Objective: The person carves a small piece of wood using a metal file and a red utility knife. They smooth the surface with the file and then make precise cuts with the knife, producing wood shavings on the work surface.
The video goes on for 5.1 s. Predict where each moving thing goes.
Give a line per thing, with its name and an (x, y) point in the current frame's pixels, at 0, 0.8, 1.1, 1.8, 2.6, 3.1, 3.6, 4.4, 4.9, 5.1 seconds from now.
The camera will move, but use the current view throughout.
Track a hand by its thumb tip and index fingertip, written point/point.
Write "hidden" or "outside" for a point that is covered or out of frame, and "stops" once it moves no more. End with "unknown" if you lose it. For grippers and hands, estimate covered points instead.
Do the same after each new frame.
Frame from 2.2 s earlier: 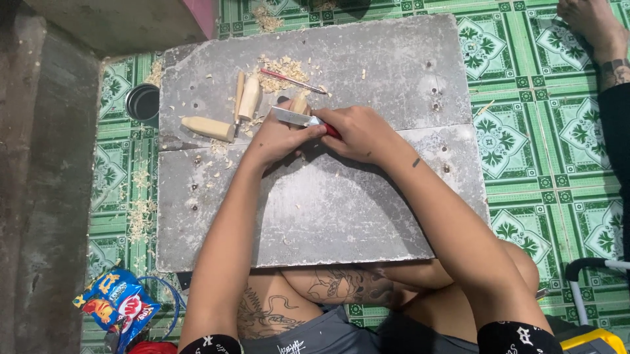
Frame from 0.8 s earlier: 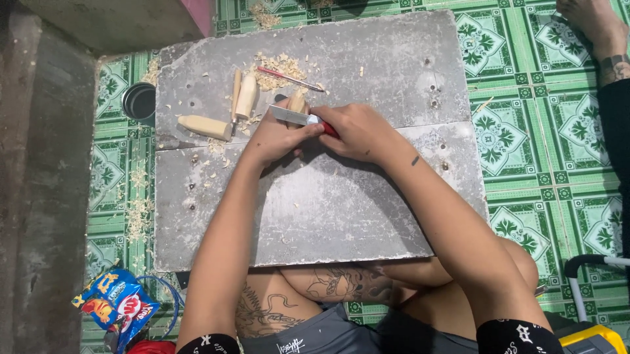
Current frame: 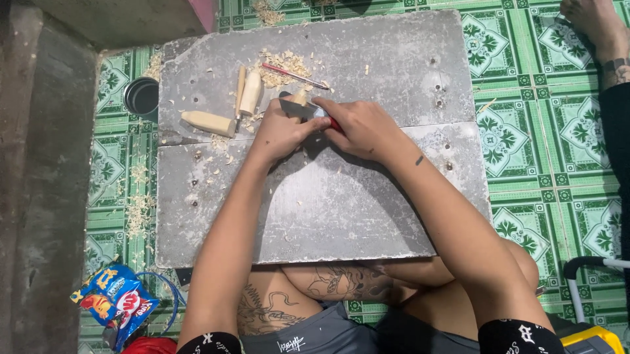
red utility knife: (320, 113) (336, 91) (337, 90) (331, 96) (330, 98) (328, 100) (328, 100) (325, 104) (324, 103) (322, 109)
left hand: (328, 117)/(306, 122) (309, 93)/(309, 106) (310, 91)/(309, 86) (316, 93)/(307, 81) (315, 94)/(307, 80) (297, 86)/(299, 86) (298, 90)/(301, 92) (282, 78)/(304, 94) (326, 125)/(314, 93) (327, 132)/(317, 98)
right hand: (327, 129)/(315, 100) (333, 102)/(327, 79) (330, 100)/(327, 75) (327, 105)/(323, 85) (326, 107)/(322, 86) (323, 109)/(320, 87) (323, 111)/(320, 88) (323, 114)/(319, 93) (321, 115)/(317, 92) (323, 122)/(317, 100)

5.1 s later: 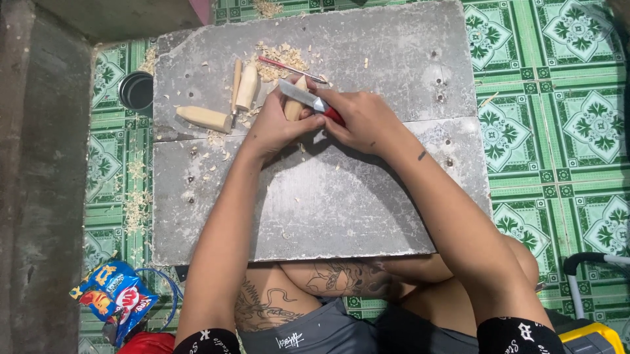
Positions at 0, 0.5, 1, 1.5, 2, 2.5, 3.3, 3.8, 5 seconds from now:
red utility knife: (319, 104) (314, 115) (317, 117) (319, 111) (319, 106) (317, 115) (319, 103) (317, 112) (316, 112)
left hand: (324, 127)/(314, 93) (326, 127)/(310, 105) (325, 129)/(309, 109) (327, 122)/(307, 104) (331, 112)/(303, 96) (330, 125)/(310, 107) (325, 110)/(301, 103) (332, 121)/(308, 105) (332, 130)/(307, 113)
right hand: (320, 117)/(314, 95) (325, 131)/(311, 103) (327, 129)/(313, 103) (326, 124)/(309, 92) (329, 119)/(312, 86) (326, 128)/(308, 97) (327, 118)/(312, 86) (328, 126)/(308, 92) (325, 125)/(307, 92)

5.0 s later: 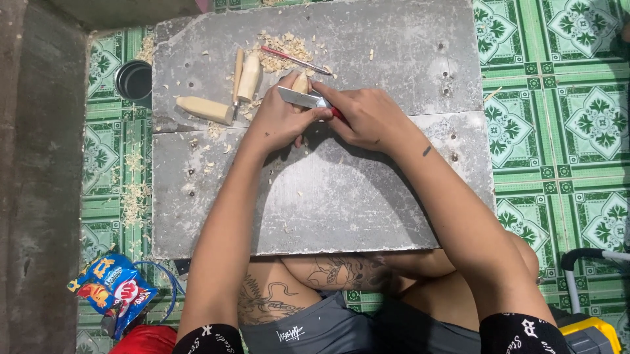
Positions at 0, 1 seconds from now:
left hand: (338, 121)/(312, 104) (333, 109)/(307, 97)

